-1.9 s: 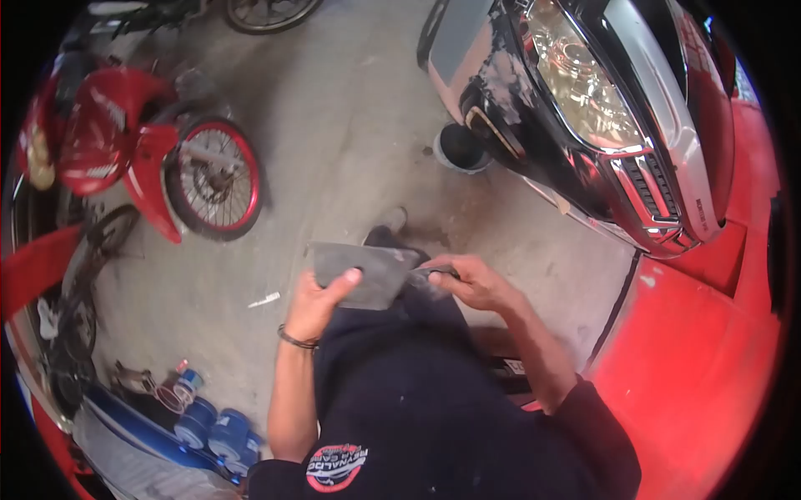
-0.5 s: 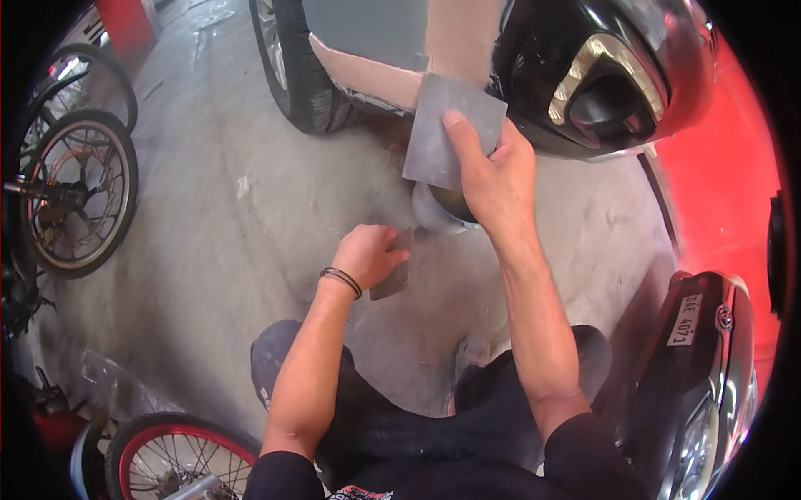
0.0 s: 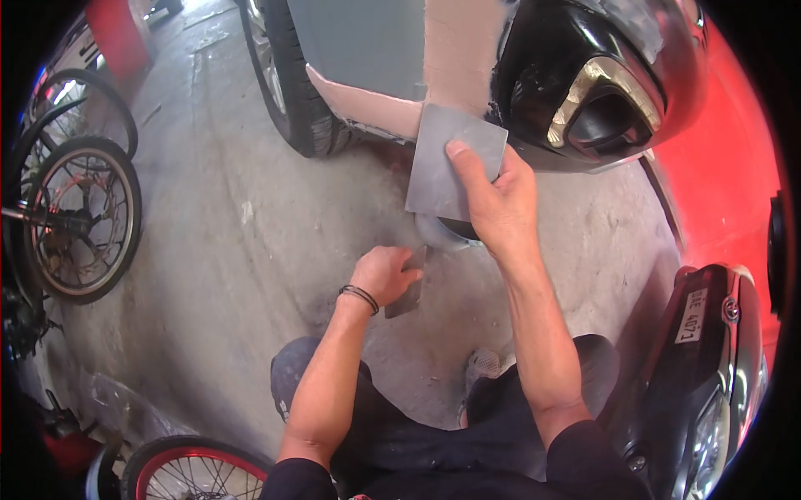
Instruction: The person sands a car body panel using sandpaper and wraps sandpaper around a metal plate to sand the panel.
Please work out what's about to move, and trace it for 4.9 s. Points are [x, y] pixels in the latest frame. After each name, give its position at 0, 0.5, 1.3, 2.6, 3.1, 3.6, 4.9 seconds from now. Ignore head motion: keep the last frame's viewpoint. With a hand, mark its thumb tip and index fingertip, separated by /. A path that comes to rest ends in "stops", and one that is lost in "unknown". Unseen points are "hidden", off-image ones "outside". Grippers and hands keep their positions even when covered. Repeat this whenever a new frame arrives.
large gray metal plate: [454, 162] [455, 160] [477, 149] [460, 128] [470, 175] [467, 156] [458, 171]
small dark metal plate: [404, 285] [403, 287] [397, 293] [388, 292] [396, 293] [395, 295] [390, 300]
left hand: [419, 273]/[403, 265] [418, 276]/[402, 267] [412, 280]/[396, 270] [404, 280]/[389, 270] [411, 282]/[394, 272] [411, 283]/[396, 272] [406, 287]/[390, 277]
right hand: [460, 147]/[454, 142] [459, 142]/[453, 140] [477, 138]/[488, 125] [465, 116]/[483, 119] [472, 156]/[480, 168] [468, 138]/[483, 158] [464, 152]/[460, 155]

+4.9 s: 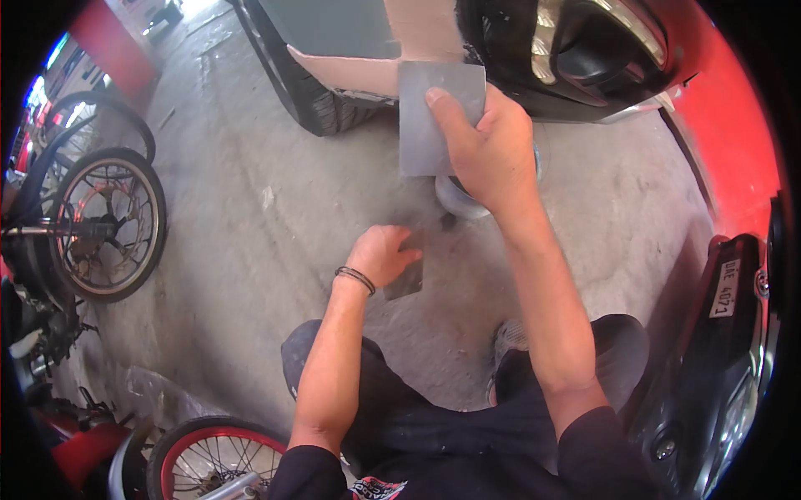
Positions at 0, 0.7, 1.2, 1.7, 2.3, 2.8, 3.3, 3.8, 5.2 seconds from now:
large gray metal plate: [441, 119] [440, 112] [442, 105] [455, 115] [442, 103] [431, 76] [450, 119] [430, 118] [436, 111]
right hand: [440, 97]/[443, 104] [440, 87]/[447, 99] [440, 80]/[455, 91] [449, 103]/[453, 91] [443, 86]/[454, 88] [432, 53]/[446, 41] [448, 95]/[441, 96] [434, 93]/[427, 97] [432, 84]/[440, 94]

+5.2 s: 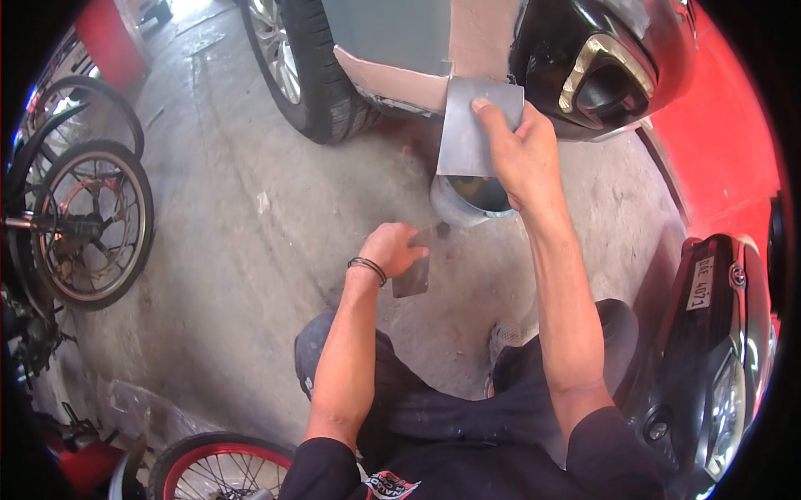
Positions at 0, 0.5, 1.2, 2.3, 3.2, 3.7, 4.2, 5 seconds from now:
large gray metal plate: [479, 127] [482, 124] [498, 141] [492, 108] [498, 141] [477, 131] [481, 124] [529, 167]
small dark metal plate: [411, 265] [404, 265] [420, 266] [428, 259] [414, 258] [413, 262] [410, 257] [418, 290]
left hand: [425, 251]/[409, 241] [419, 252]/[404, 243] [434, 253]/[419, 244] [442, 246]/[426, 237] [429, 244]/[416, 233] [425, 248]/[412, 239] [423, 246]/[413, 235] [443, 159]/[424, 159]
right hand: [483, 105]/[480, 113] [483, 99]/[483, 106] [499, 129]/[492, 120] [493, 89]/[494, 81] [499, 116]/[491, 118] [479, 107]/[468, 110] [482, 103]/[483, 105] [535, 154]/[527, 152]

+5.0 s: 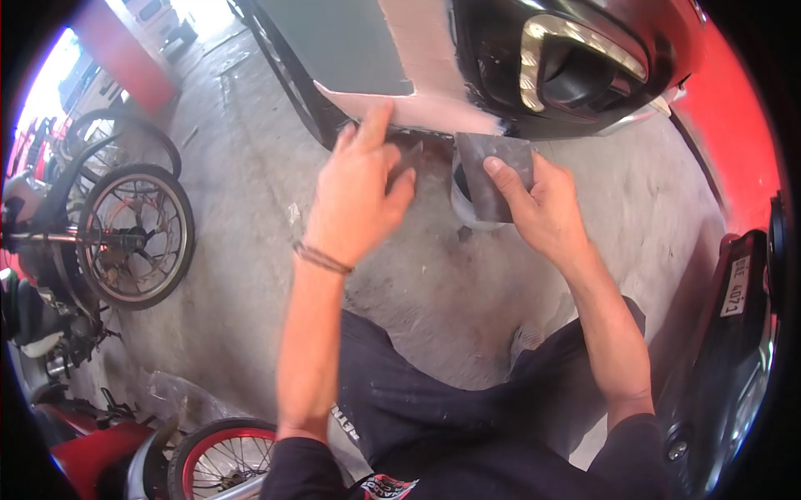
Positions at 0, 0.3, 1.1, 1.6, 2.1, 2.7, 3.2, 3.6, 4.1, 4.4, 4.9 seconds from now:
large gray metal plate: [494, 176] [456, 143] [454, 123] [450, 118] [449, 114] [449, 135] [413, 152] [424, 146] [413, 151] [405, 159] [415, 152]
small dark metal plate: [424, 295] [428, 306] [445, 294] [444, 292] [434, 289] [437, 293] [428, 298] stops
left hand: [404, 179]/[386, 180] [439, 288]/[432, 283] [453, 281]/[448, 274] [450, 278]/[447, 273] [442, 276]/[438, 269] [450, 280]/[444, 271] [442, 284]/[434, 275] [439, 279]/[434, 273] [446, 285]/[438, 275] stops
right hand: [493, 163]/[496, 159] [446, 123]/[448, 123] [437, 108]/[453, 101] [437, 107]/[446, 85] [431, 101]/[444, 88] [435, 118]/[447, 116] [417, 131]/[419, 124] [425, 127]/[430, 121] [426, 129]/[421, 129] [414, 134]/[411, 136] [424, 127]/[423, 128]

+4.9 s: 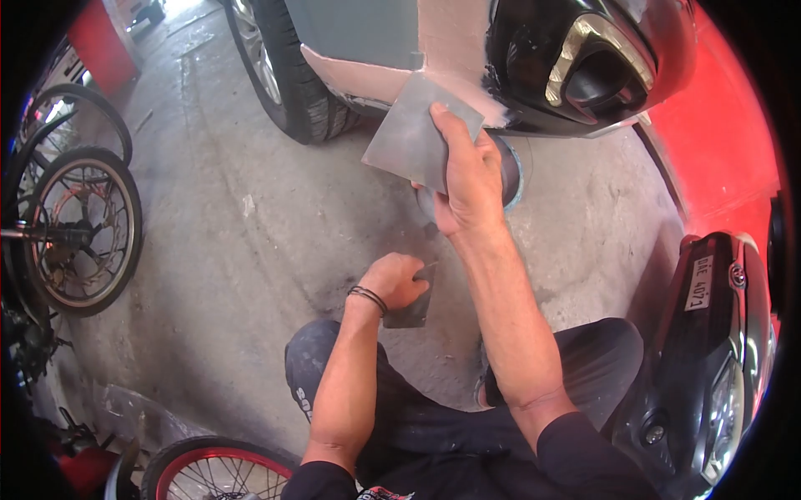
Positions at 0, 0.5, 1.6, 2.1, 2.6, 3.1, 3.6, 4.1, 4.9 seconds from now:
large gray metal plate: [423, 132] [424, 130] [437, 157] [453, 128] [452, 126] [434, 150] [462, 123] [446, 128] [362, 170]
small dark metal plate: [408, 299] [402, 298] [404, 276] [381, 286] [381, 289] [390, 288] [412, 276] [400, 282] [407, 297]
left hand: [426, 283]/[414, 275] [420, 281]/[410, 271] [414, 253]/[401, 247] [388, 268]/[376, 263] [389, 271]/[377, 266] [401, 270]/[391, 263] [427, 259]/[416, 252] [412, 264]/[403, 259] [420, 264]/[413, 257]
right hand: [441, 105]/[433, 108] [445, 100]/[443, 107] [467, 139]/[448, 130] [466, 104]/[455, 102] [456, 104]/[454, 101] [452, 118]/[440, 121] [464, 102]/[461, 104] [455, 110]/[452, 108] [358, 151]/[353, 153]

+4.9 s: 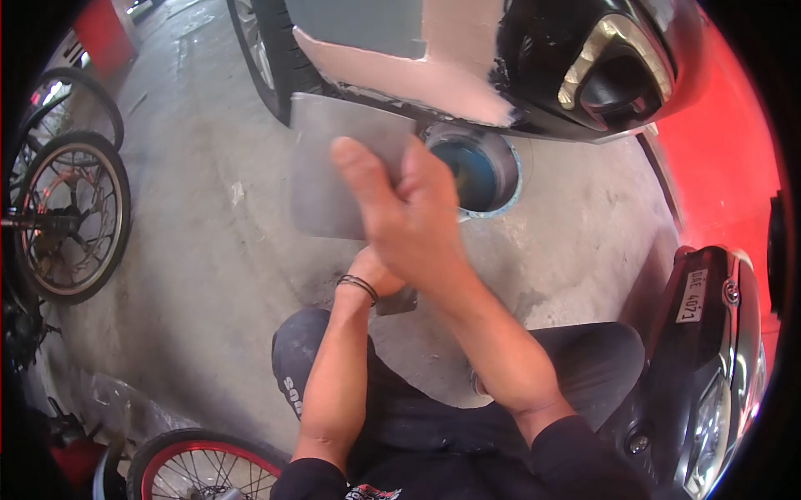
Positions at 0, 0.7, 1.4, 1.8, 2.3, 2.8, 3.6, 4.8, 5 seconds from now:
large gray metal plate: [353, 167] [485, 83] [483, 92] [483, 126] [474, 204] [568, 209] [386, 99] outside outside
small dark metal plate: [397, 296] [398, 273] [386, 280] [387, 282] [390, 265] [432, 277] [320, 353] [413, 315] [409, 319]
left hand: [411, 263]/[405, 256] [412, 257]/[408, 240] [398, 263]/[396, 251] [400, 265]/[394, 254] [385, 243]/[372, 190] [439, 235]/[440, 164] [288, 328]/[278, 345] [428, 282]/[417, 281] [424, 286]/[413, 285]
right hand: [349, 147]/[344, 147] [477, 71]/[508, 58] [475, 72]/[507, 48] [481, 99]/[484, 92] [480, 185]/[468, 178] [578, 199]/[553, 184] [417, 107]/[393, 88] unknown

